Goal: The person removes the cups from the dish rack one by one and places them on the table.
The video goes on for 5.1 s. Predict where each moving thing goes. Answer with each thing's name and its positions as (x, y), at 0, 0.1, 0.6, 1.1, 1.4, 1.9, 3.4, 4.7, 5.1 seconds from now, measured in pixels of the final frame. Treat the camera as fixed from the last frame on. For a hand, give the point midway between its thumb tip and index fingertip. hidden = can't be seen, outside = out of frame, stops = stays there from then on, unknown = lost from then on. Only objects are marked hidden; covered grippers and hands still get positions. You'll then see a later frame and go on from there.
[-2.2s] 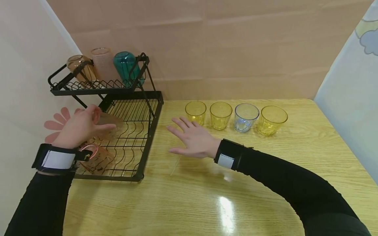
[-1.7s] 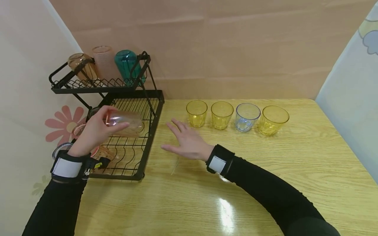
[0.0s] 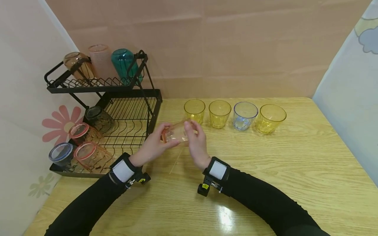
pink translucent cup: (178, 132) (179, 136) (188, 133) (190, 132) (192, 132) (196, 132) stops
pink translucent cup: (93, 157) (93, 157) (93, 157) (93, 157) (93, 157) (93, 157) (99, 155) (104, 148) (111, 138)
left hand: (178, 134) (177, 138) (154, 141) (132, 137) (124, 136) (111, 134) (106, 149) (105, 143) (110, 134)
right hand: (190, 121) (188, 122) (186, 123) (184, 129) (186, 128) (187, 128) (165, 128) unknown

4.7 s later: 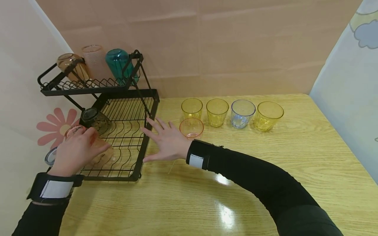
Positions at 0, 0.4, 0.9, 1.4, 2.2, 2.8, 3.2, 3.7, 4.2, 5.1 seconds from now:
pink translucent cup: (98, 152) (104, 141) (129, 130) (159, 119) (187, 116) (196, 111) (218, 109) (223, 126) (219, 132) (221, 133)
left hand: (102, 145) (107, 136) (133, 121) (156, 107) (182, 104) (188, 107) (174, 127) (153, 133) (138, 128) (108, 110)

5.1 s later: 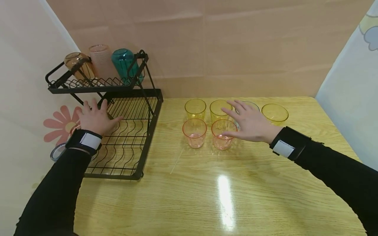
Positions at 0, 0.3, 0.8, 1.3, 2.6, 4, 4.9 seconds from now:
dark smoky cup: (102, 120) (102, 120) (102, 120) (109, 118) (105, 114) (175, 119) (213, 114)
left hand: (113, 108) (107, 103) (107, 106) (103, 110) (99, 104) (165, 109) (209, 107)
right hand: (226, 122) (223, 116) (210, 116) unknown

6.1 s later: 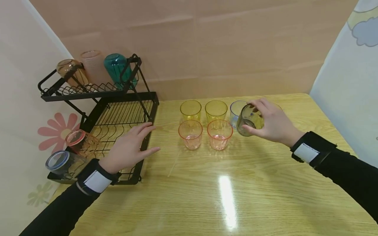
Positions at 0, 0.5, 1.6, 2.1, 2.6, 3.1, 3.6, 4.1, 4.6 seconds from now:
dark smoky cup: (250, 119) (246, 132) (251, 135) stops
pink translucent cup: (82, 142) (82, 142) (82, 142) (82, 142) (82, 142) (89, 144) (89, 144) (90, 137) (102, 136)
left hand: (159, 139) (130, 131) (90, 117) (83, 118) (87, 124) (85, 131) (89, 133) (85, 125) (104, 123)
right hand: (249, 115) (244, 130) (245, 117) (233, 107) (220, 112) (201, 122) (186, 126) (177, 129) unknown

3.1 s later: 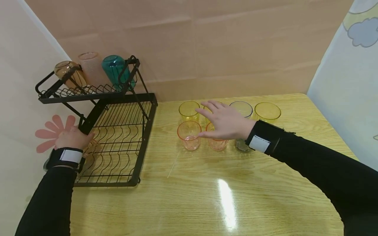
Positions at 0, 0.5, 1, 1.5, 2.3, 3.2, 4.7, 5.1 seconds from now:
pink translucent cup: (88, 146) (88, 145) (89, 138) (102, 133) (149, 131) (194, 127) (275, 111) (284, 120)
left hand: (83, 133) (87, 134) (83, 127) (102, 124) (150, 116) (191, 117) (125, 124) (96, 123)
right hand: (200, 122) (185, 126) (176, 130) unknown

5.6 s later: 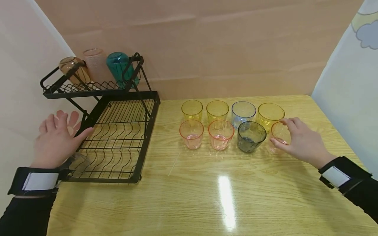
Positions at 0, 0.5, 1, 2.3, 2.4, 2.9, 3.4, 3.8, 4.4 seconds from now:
blue-gray translucent cup: (76, 164) (76, 164) (76, 164) (77, 162) (77, 161) (77, 162) (76, 158) (78, 155) (103, 142)
left hand: (76, 121) (69, 127) (65, 137) (71, 152) (71, 152) (71, 152) (69, 153) (74, 146) (105, 133)
right hand: (283, 132) (279, 132) (275, 112) (185, 130) (181, 131) (162, 139) (158, 144) (159, 146) (177, 144)

